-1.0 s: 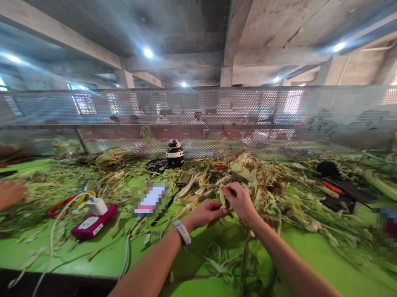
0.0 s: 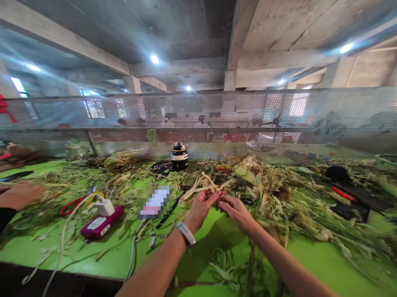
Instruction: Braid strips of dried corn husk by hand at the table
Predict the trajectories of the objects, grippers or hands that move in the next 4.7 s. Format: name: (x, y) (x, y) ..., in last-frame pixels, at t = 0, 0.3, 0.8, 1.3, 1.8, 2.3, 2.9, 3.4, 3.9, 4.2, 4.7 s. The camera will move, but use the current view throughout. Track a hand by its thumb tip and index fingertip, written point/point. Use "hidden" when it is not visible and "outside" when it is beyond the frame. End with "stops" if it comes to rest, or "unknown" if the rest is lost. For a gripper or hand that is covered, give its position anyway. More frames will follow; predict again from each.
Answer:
braid of pale corn husk strips: (219, 192) (215, 192) (213, 193) (218, 192) (220, 196) (225, 205) (221, 202) (222, 204) (218, 190) stops
left hand: (221, 193)/(221, 192) (219, 190)/(219, 191) (216, 192)/(216, 192) (222, 195)/(219, 193) (221, 196)/(222, 200) (229, 209)/(227, 216) (223, 198)/(222, 206) (223, 202)/(216, 208) (216, 189)/(219, 190) (219, 191)/(219, 191) (218, 191)/(216, 193)
right hand: (219, 203)/(220, 210) (216, 208)/(218, 215) (217, 214)/(217, 220) (221, 201)/(223, 208) (228, 195)/(227, 199) (225, 194)/(231, 204) (228, 193)/(231, 209) (225, 193)/(229, 203) (235, 188)/(234, 192) (215, 205)/(217, 212) (222, 195)/(226, 214)

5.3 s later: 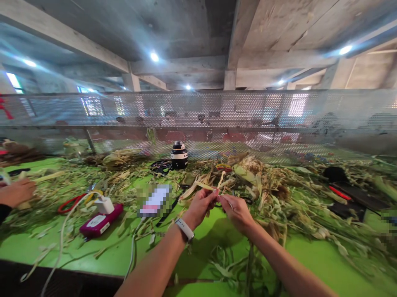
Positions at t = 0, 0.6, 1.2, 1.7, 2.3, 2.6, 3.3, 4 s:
braid of pale corn husk strips: (217, 190) (221, 194) (226, 204) (226, 210) (229, 212) (216, 194) (213, 193) (219, 196)
left hand: (221, 192)/(218, 195) (226, 197)/(222, 202) (236, 216)/(233, 219) (226, 203)/(231, 209) (233, 215)/(227, 225) (218, 192)/(222, 200) (218, 190)/(218, 195) (223, 197)/(227, 193)
right hand: (220, 199)/(224, 211) (231, 189)/(229, 197) (234, 189)/(229, 191) (242, 188)/(224, 200) (222, 199)/(224, 204) (229, 190)/(227, 202) (221, 200)/(227, 209) (233, 187)/(238, 196)

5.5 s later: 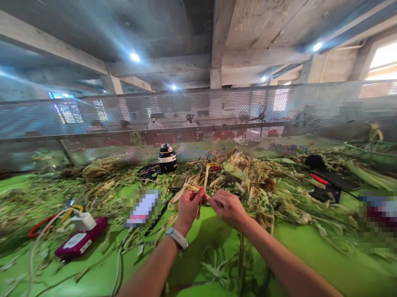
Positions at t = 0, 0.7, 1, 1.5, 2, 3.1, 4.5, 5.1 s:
left hand: (205, 191)/(203, 190) (204, 191)/(205, 188) (208, 196)/(208, 187) (210, 199)/(212, 191) (207, 194)/(203, 187) (211, 198)/(210, 191) (207, 193)/(207, 193) (212, 198)/(213, 193)
right hand: (210, 199)/(214, 209) (209, 204)/(201, 199) (211, 196)/(209, 196) (214, 192)/(214, 196) (210, 197)/(214, 201) (214, 191)/(218, 195) (218, 192)/(213, 186) (212, 195)/(211, 196)

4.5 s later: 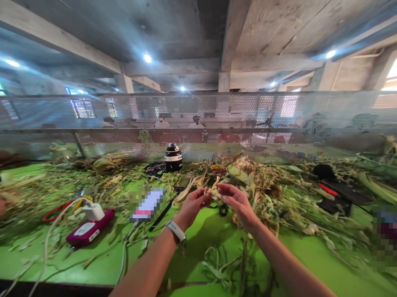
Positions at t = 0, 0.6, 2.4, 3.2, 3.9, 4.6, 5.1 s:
braid of pale corn husk strips: (214, 191) (215, 192) (215, 196) (223, 210) (220, 205) (214, 195) (213, 193)
left hand: (212, 194)/(212, 194) (217, 199)/(218, 194) (221, 204)/(220, 203) (225, 220)/(226, 223) (225, 209)/(221, 216) (218, 199)/(216, 203) (215, 196)/(216, 198)
right hand: (223, 194)/(219, 187) (218, 196)/(216, 198) (218, 196)/(220, 191) (219, 197)/(222, 202) (221, 189)/(225, 199) (219, 192)/(224, 205) (222, 189)/(224, 203)

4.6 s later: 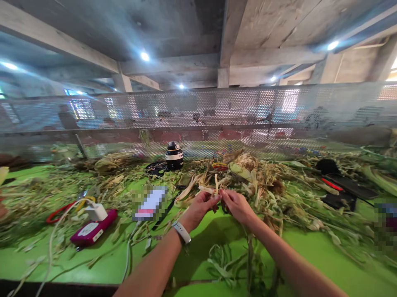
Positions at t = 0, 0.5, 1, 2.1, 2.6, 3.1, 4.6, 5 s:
braid of pale corn husk strips: (216, 193) (215, 191) (214, 188) (217, 191) (223, 202) (227, 209) (212, 188) (215, 190)
left hand: (220, 197)/(219, 201) (217, 194)/(218, 196) stops
right hand: (222, 189)/(227, 203) (225, 187)/(227, 201) (214, 197)/(215, 206) (228, 184)/(230, 193) (223, 194)/(218, 193) (215, 197)/(214, 198) (217, 194)/(219, 204) (220, 193)/(221, 200)

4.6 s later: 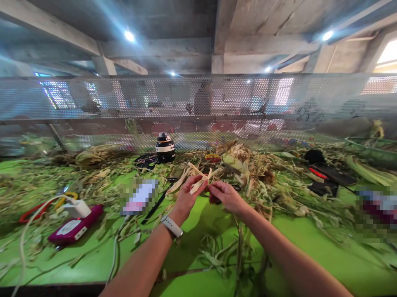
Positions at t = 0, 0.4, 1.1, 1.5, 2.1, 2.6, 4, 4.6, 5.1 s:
braid of pale corn husk strips: (203, 180) (207, 181) (204, 184) (205, 184) (204, 183) (205, 183) (209, 190) stops
left hand: (207, 184)/(204, 178) (209, 186)/(208, 183) (208, 187)/(208, 188) (205, 188)/(208, 191) (203, 186)/(208, 186) (204, 186)/(209, 185) (209, 187)/(205, 196) (212, 190)/(208, 199) (214, 191)/(212, 196)
right hand: (209, 186)/(211, 195) (212, 185)/(213, 191) (209, 188)/(213, 196) (209, 186)/(214, 194) (210, 186)/(214, 194) (211, 186)/(214, 194) (217, 178)/(217, 195) (212, 185)/(214, 196) (213, 183)/(218, 192)

